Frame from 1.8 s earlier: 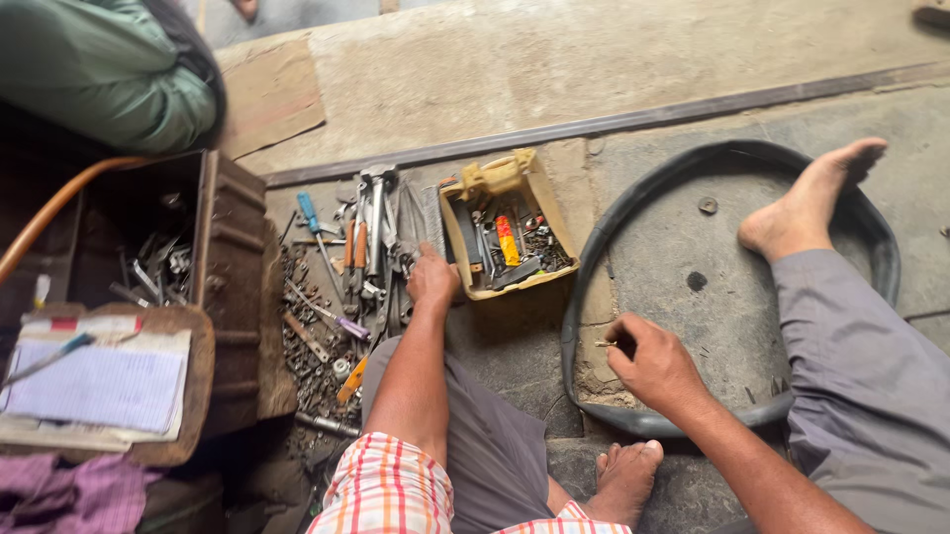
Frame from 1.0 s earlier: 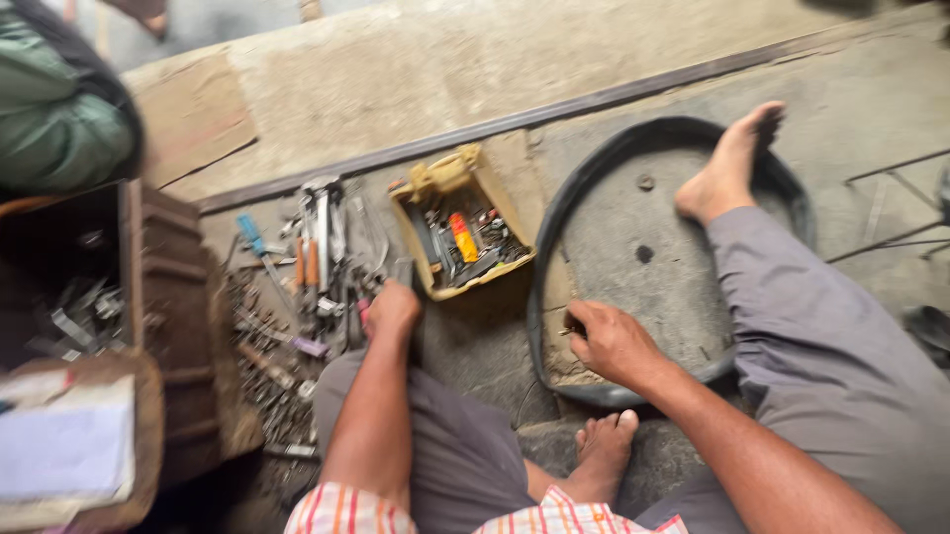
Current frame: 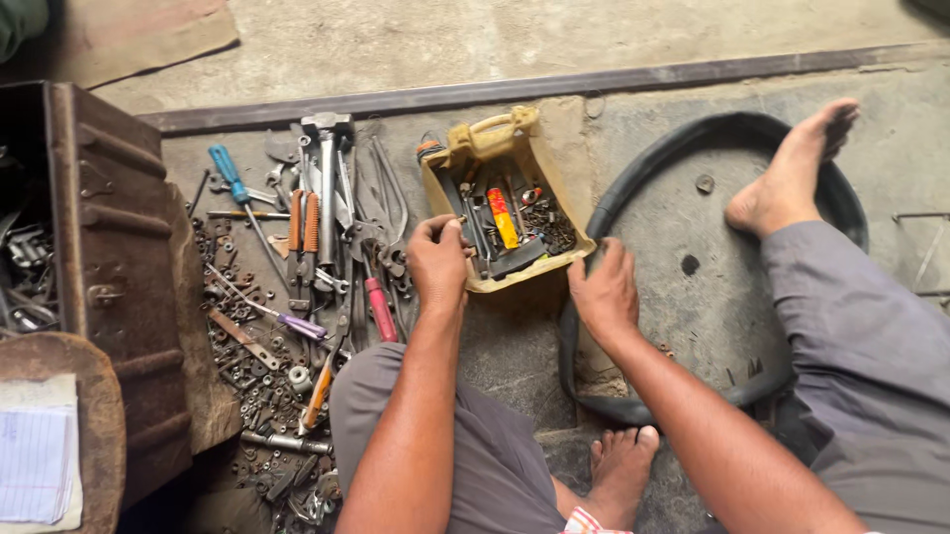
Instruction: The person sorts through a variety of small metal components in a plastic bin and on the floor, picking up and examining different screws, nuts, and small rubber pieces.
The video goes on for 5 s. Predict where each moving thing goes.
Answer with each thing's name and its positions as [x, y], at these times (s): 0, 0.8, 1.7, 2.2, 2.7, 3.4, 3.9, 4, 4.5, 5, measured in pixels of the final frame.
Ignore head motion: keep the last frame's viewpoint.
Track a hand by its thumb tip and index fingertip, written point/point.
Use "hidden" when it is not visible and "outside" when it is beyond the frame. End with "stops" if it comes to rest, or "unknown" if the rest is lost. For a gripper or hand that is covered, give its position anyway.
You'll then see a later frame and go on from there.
yellow plastic parts bin: [503, 203] [487, 214] [545, 292] stops
black rubber inner tube: [600, 225] [671, 212] stops
red and yellow glue tube: [502, 217] [502, 217] [502, 217] [544, 293] [515, 238] [532, 244] stops
small metal valve stem: [459, 224] [461, 229] [490, 233] [496, 236] [500, 242] [516, 245] [533, 256] [536, 260] [548, 269] [549, 273]
left hand: [453, 217]/[454, 215] [446, 222]/[448, 230] [477, 234]/[476, 233] [490, 239]/[490, 238] [501, 243]/[499, 243] [511, 247]/[523, 242] [527, 249]/[532, 247] [531, 254]/[534, 254] [541, 254]/[541, 269] [544, 260]/[545, 257]
right hand: [576, 260]/[609, 238] [549, 282]/[551, 252] [530, 299]/[546, 265] [557, 265]/[553, 238] [540, 257]/[531, 229] [559, 281]/[554, 262] [534, 267]/[541, 253] [540, 264]/[549, 254] [554, 276]/[558, 265] [547, 279]/[553, 273]

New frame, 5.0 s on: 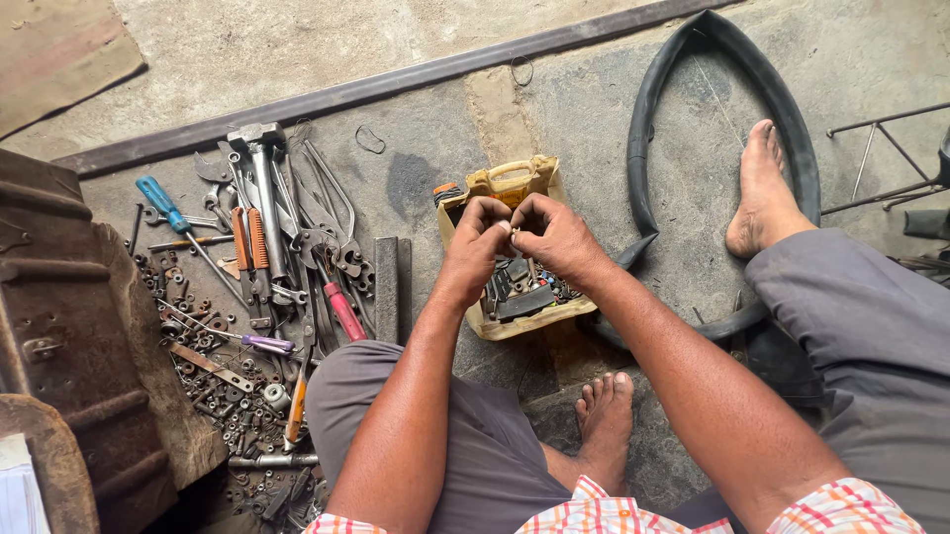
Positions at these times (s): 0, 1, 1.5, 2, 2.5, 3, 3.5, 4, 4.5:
flat black rubber piece: [524, 303] [524, 303] [524, 303] [503, 306] [569, 206] stops
small metal valve stem: [512, 228] [480, 223] hidden hidden hidden hidden hidden hidden hidden
left hand: [504, 216]/[506, 213] [477, 209]/[472, 227] [487, 214]/[480, 228] [488, 220]/[485, 234] [481, 221]/[480, 238] stops
right hand: [511, 236]/[516, 228] [531, 291]/[546, 270] [489, 281]/[484, 263] [513, 286]/[527, 263] [595, 205]/[597, 196] [522, 294]/[528, 274] [495, 253]/[501, 247] [513, 292]/[503, 282] [513, 300]/[511, 291]

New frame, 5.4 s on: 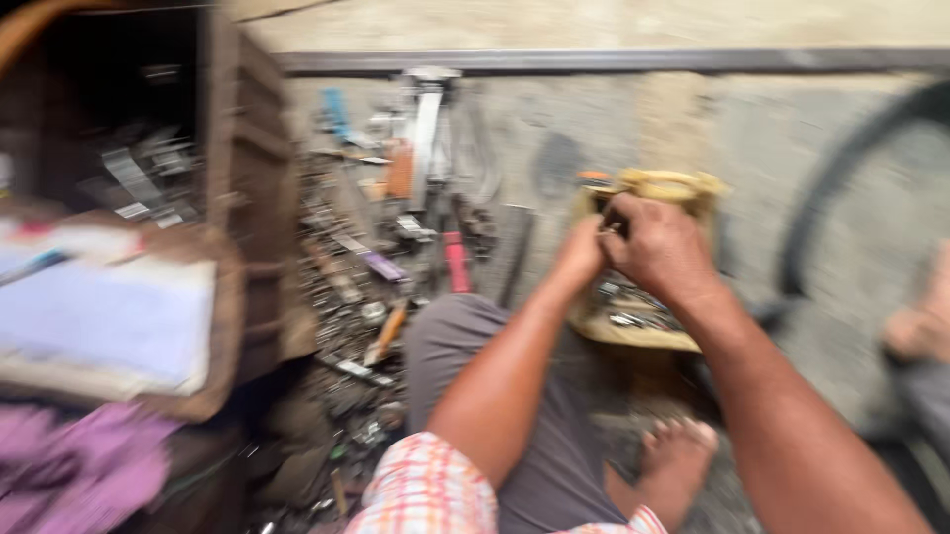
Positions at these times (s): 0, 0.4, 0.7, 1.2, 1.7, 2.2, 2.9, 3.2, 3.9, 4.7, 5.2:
left hand: [623, 229]/[626, 229] [616, 239]/[624, 234] [595, 237]/[605, 218] [608, 244]/[609, 239] [612, 238]/[612, 235] [612, 239]/[614, 236] [620, 231]/[620, 232] [617, 230]/[615, 233] [600, 235]/[595, 240] [618, 238]/[614, 243] [617, 242]/[614, 247]
right hand: [595, 236]/[607, 216] [514, 226]/[518, 195] [674, 261]/[676, 251] [629, 312]/[622, 307] [629, 318]/[619, 304] [626, 318]/[627, 316] [593, 373]/[597, 376] [592, 366]/[589, 356] [696, 338]/[696, 327] [641, 303]/[614, 286] [663, 284]/[656, 268]

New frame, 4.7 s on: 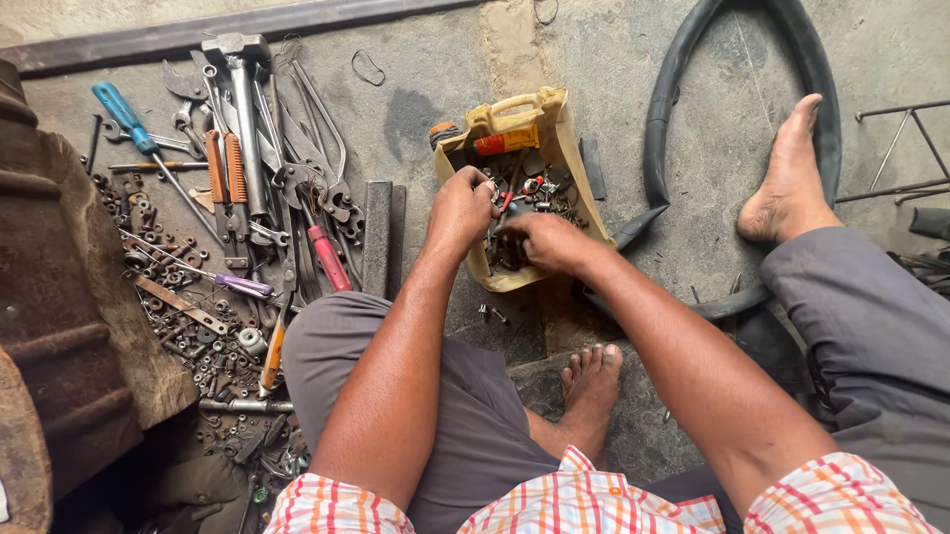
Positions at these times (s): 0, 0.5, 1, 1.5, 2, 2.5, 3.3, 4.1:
left hand: [490, 182]/[489, 188] [490, 187]/[490, 191] [498, 192]/[495, 193] [497, 194]/[492, 198] [502, 197]/[498, 205] [507, 197]/[501, 199] [539, 210]/[534, 208] [550, 204]/[545, 205]
right hand: [531, 242]/[503, 231] [549, 217]/[540, 202] [557, 229]/[537, 214] [560, 267]/[560, 263] [538, 255]/[539, 250] [544, 244]/[552, 236] [556, 207]/[556, 196] [552, 184]/[564, 200]

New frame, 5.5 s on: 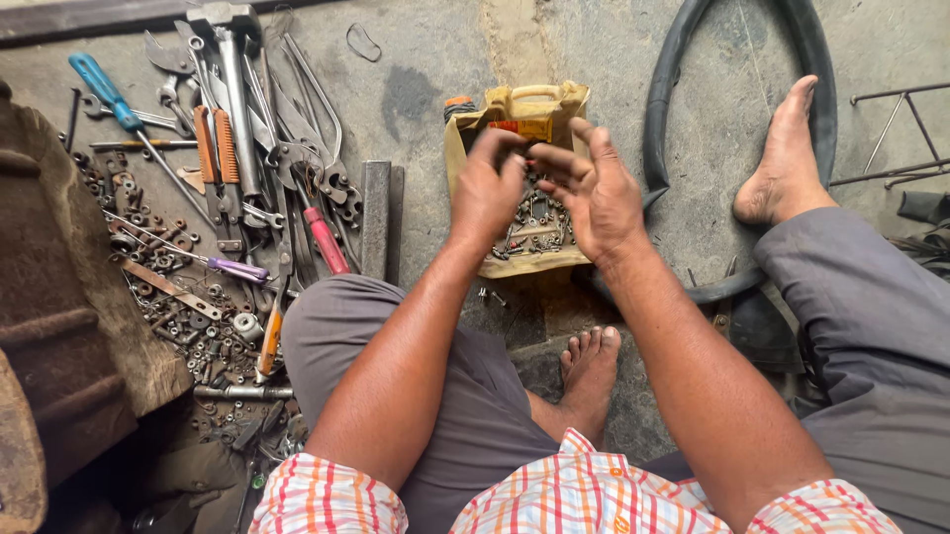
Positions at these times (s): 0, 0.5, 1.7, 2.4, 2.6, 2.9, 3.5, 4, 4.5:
small metal valve stem: [530, 162] hidden hidden [545, 175] stops
left hand: [519, 154]/[520, 137] [560, 187]/[545, 167] [563, 199]/[551, 172] [547, 183]/[525, 154] [553, 185]/[528, 162] [536, 164]/[532, 154] [529, 146]/[531, 149] [524, 146]/[530, 158] [533, 167]/[534, 158]
right hand: [601, 131]/[569, 124] [612, 135]/[582, 137] [594, 138]/[563, 147] [622, 124]/[581, 135] [546, 172]/[543, 171] [544, 171]/[548, 161] [538, 174]/[541, 159] [537, 178]/[540, 164] [540, 179]/[542, 169]

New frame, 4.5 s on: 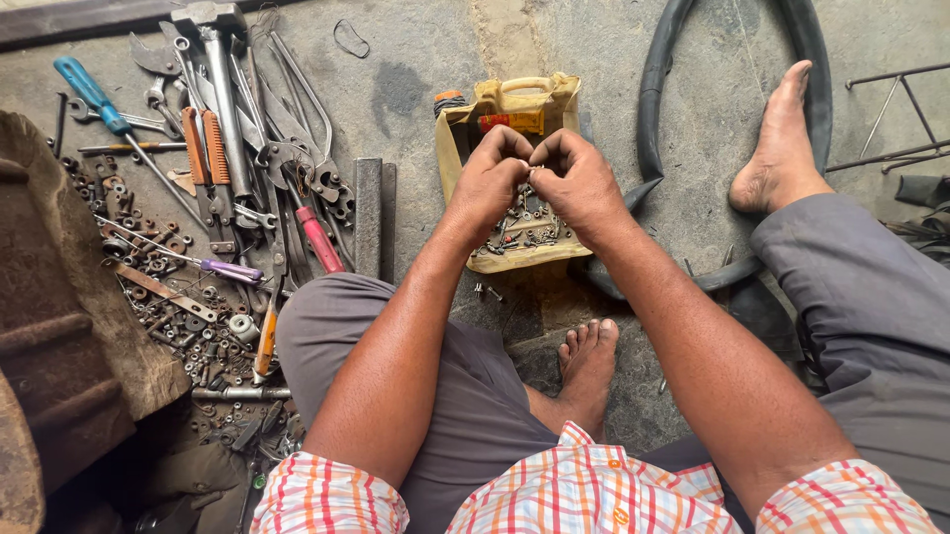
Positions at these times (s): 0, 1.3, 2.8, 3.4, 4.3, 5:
small metal valve stem: [531, 168] [504, 170] [534, 166] [532, 161] [532, 169] [539, 170]
left hand: [526, 163]/[527, 154] [502, 157]/[496, 158] [528, 166]/[525, 168] [526, 152]/[530, 171] [531, 164]/[527, 169] [539, 169]/[529, 168]
right hand: [533, 174]/[535, 165] [539, 225]/[545, 231] [547, 168]/[544, 157] [546, 163]/[541, 152] [542, 170]/[540, 159] [544, 149]/[550, 182]

